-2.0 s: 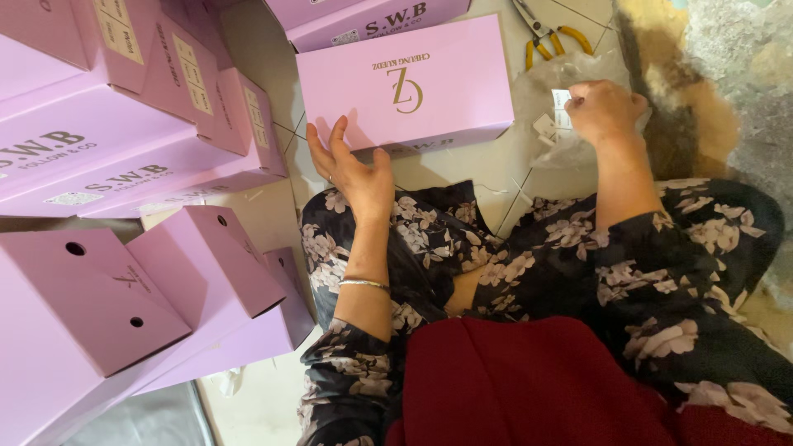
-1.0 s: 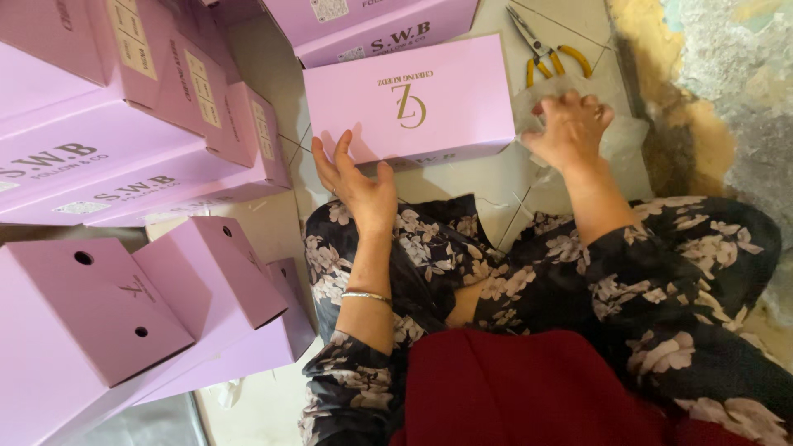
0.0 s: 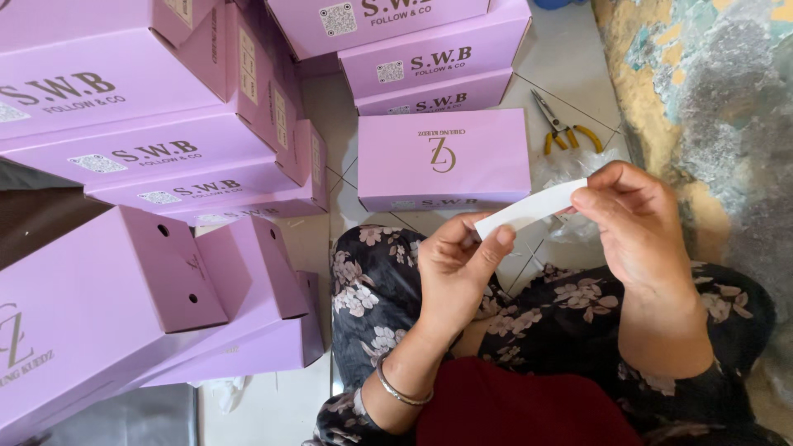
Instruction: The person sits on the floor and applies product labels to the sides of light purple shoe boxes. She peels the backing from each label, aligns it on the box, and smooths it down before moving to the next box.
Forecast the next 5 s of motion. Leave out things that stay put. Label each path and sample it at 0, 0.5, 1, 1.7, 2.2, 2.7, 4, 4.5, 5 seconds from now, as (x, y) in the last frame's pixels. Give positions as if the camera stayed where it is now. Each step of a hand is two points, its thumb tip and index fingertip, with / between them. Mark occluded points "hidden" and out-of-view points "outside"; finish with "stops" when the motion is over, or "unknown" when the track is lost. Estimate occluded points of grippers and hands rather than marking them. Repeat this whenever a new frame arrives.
white printed product label: (530, 207) (547, 219) (492, 274) (475, 368) (487, 439) (352, 386) (464, 156) (486, 177) (506, 180)
left hand: (504, 235)/(504, 224) (467, 239)/(492, 234) (464, 278)/(469, 265) (433, 383)/(429, 370) outside outside (460, 158)/(461, 152) (493, 172)/(489, 160) (509, 172)/(505, 169)
right hand: (583, 195)/(583, 193) (558, 230)/(557, 218) (554, 268)/(542, 228) (559, 373)/(559, 354) outside (431, 379)/(400, 394) (483, 167)/(484, 153) (519, 177)/(521, 168) (519, 175)/(529, 172)

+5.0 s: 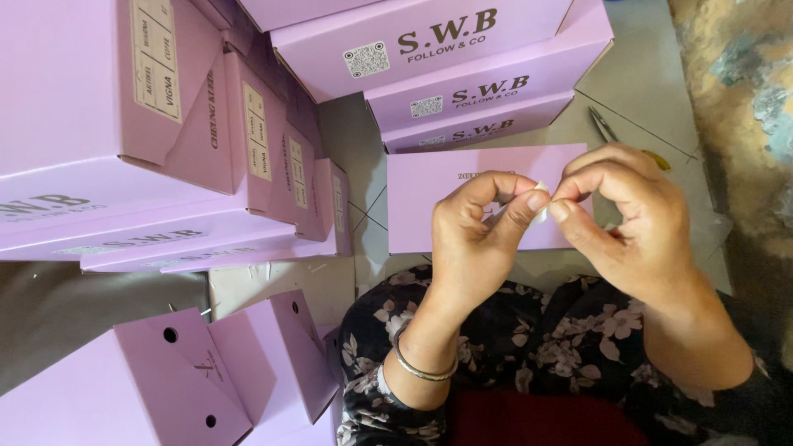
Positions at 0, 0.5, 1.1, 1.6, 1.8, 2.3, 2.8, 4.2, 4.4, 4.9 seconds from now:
white printed product label: (541, 204) (550, 213) (561, 214) (580, 200) (613, 161) (623, 204) (632, 225) (667, 149) (673, 148) (692, 135)
left hand: (547, 197)/(541, 192) (562, 198)/(558, 200) (573, 192)/(571, 193) (575, 171)/(574, 173) (597, 183)/(594, 179) (592, 195)/(594, 200) (602, 215)/(599, 223) (673, 224)/(653, 208) (665, 220)/(650, 205) (664, 213)/(654, 200)
right hand: (556, 197)/(568, 195) (574, 187)/(584, 187) (595, 187)/(606, 190) (604, 183)/(603, 169) (622, 171)/(622, 169) (635, 195)/(618, 178) (635, 218)/(620, 198) (660, 216)/(678, 212) (665, 216)/(681, 205) (657, 215)/(681, 201)

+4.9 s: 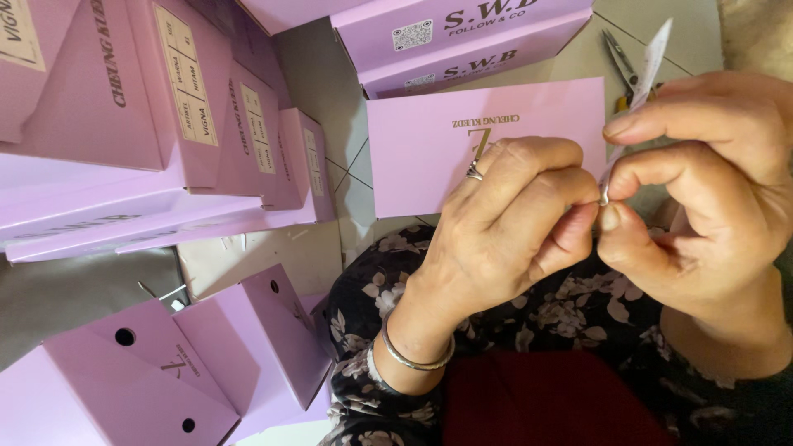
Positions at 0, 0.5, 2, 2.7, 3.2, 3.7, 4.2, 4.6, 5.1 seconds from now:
white printed product label: (633, 109) (625, 109) (606, 134) (601, 175) (603, 136) (597, 171) (571, 122) (611, 132) (602, 166)
left hand: (596, 198)/(584, 186) (603, 204)/(586, 192) (596, 201)/(582, 189) (585, 191)/(578, 192) (580, 192)/(570, 180) (579, 193)/(579, 190) (589, 185)/(580, 183) (601, 201)/(598, 185) (580, 174)/(575, 168)
right hand: (593, 196)/(619, 180) (594, 195)/(618, 191) (582, 202)/(610, 188) (615, 185)/(605, 177) (601, 185)/(609, 184) (603, 177)/(604, 174) (600, 181)/(614, 173) (612, 185)/(628, 177) (625, 162)/(624, 143)

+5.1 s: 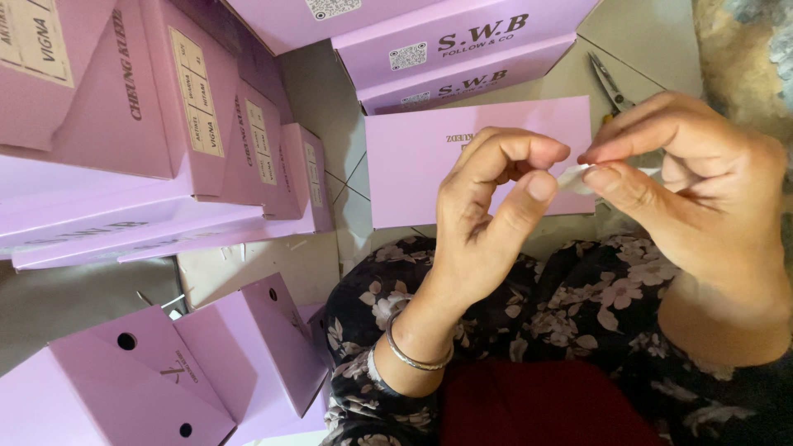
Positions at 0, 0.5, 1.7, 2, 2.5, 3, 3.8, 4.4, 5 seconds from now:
white printed product label: (576, 177) (573, 183) (570, 157) (574, 144) (579, 175) (592, 190) (576, 138) (622, 121) (614, 119)
left hand: (554, 184)/(550, 179) (560, 180)/(549, 185) (550, 163)/(543, 159) (557, 161)/(550, 157) (535, 170)/(541, 169) (555, 191)/(552, 199) (554, 183)/(556, 188) (559, 173)/(567, 156) (576, 180)/(575, 171)
right hand: (598, 173)/(597, 155) (578, 186)/(591, 173) (597, 136)/(589, 136) (581, 149)/(576, 140) (587, 178)/(570, 154) (592, 197)/(576, 164) (585, 177)/(610, 145) (591, 176)/(615, 152) (603, 178)/(620, 155)

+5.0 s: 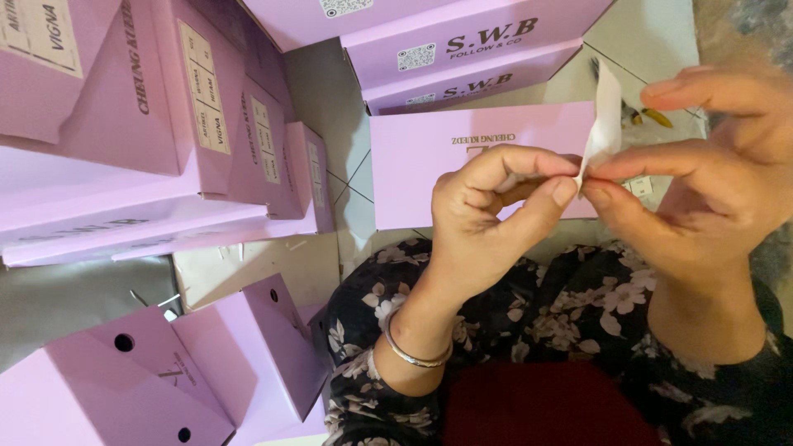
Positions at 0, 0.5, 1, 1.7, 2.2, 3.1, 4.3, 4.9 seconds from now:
white printed product label: (603, 126) (586, 123) (615, 142) (587, 157) (583, 136) (557, 122) (554, 138) (544, 139)
left hand: (565, 186)/(564, 178) (576, 198)/(568, 189) (585, 219)/(572, 207) (569, 214)/(559, 212) (555, 197)/(547, 201) (556, 183)/(551, 186) (554, 190)/(546, 188) (544, 180)/(544, 188)
right hand: (592, 185)/(609, 162) (594, 192)/(611, 172) (585, 208)/(611, 199) (571, 201)/(597, 202) (563, 192)/(590, 192) (564, 175)/(581, 173) (560, 182)/(576, 177) (559, 168)/(567, 171)

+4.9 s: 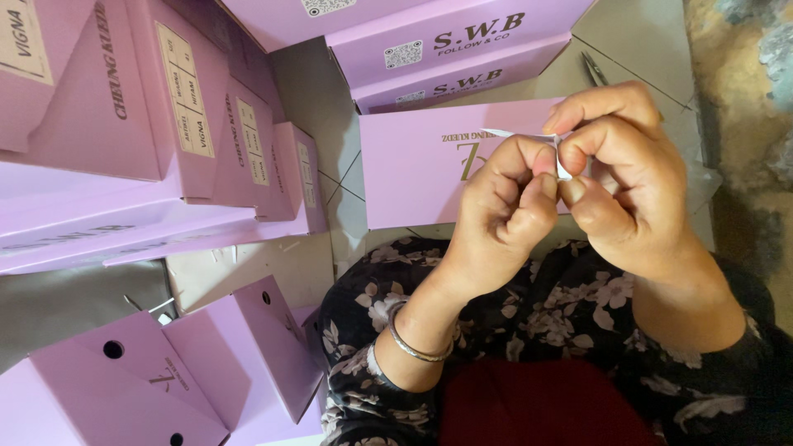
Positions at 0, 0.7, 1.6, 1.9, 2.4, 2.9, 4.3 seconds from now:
white printed product label: (548, 140) (546, 135) (547, 182) (546, 133) (563, 157) (549, 196) (562, 156)
left hand: (548, 181)/(549, 189) (535, 181)/(540, 191) (542, 172)/(534, 176) (543, 173)/(536, 178) (542, 166)/(541, 170) (525, 182)/(531, 189) (538, 201)/(535, 211)
right hand: (565, 169)/(572, 171) (582, 170)/(581, 150) (564, 172)/(575, 165) (566, 165)/(580, 163) (578, 147)/(584, 150) (565, 186)/(562, 176) (579, 192)/(601, 177)

